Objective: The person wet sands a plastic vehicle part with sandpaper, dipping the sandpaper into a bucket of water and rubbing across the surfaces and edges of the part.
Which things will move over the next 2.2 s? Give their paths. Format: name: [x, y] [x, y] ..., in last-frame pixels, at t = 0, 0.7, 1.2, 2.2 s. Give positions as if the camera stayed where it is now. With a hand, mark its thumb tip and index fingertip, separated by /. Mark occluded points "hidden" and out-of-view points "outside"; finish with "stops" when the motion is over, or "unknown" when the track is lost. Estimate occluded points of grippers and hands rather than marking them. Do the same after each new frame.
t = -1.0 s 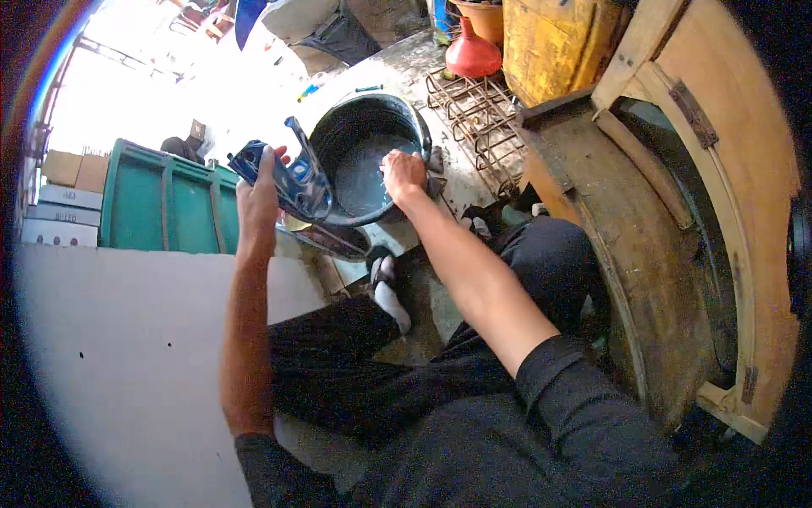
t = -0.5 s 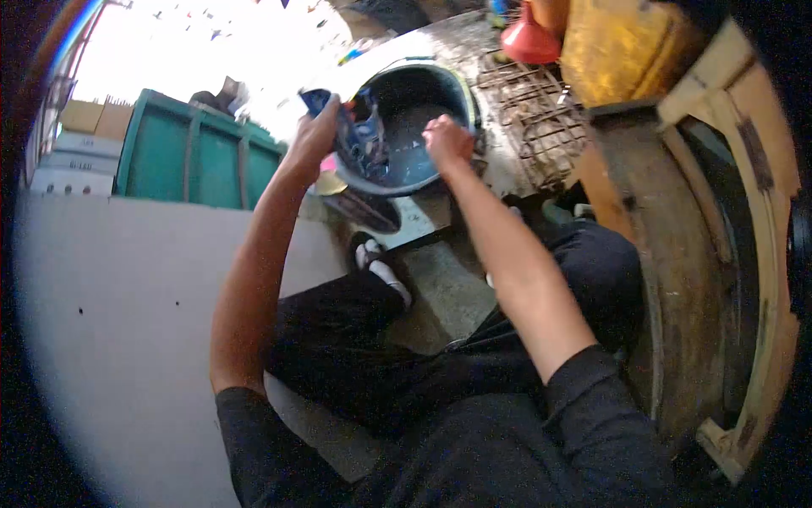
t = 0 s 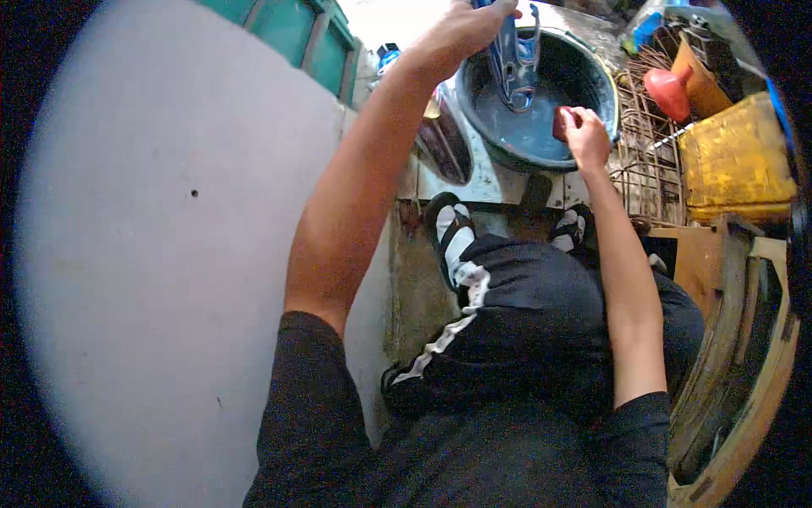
blue plastic vehicle part: [513, 61] [502, 90] [480, 96] [417, 93]
reddish-brown sandpaper piece: [563, 123] [614, 155] [553, 192] hidden
left hand: [513, 1]/[514, 25] [461, 31]/[478, 45] [440, 40]/[458, 51] [380, 44]/[402, 61]
right hand: [565, 109]/[569, 111] [636, 164]/[627, 157] [552, 176]/[556, 166] [421, 200]/[411, 197]

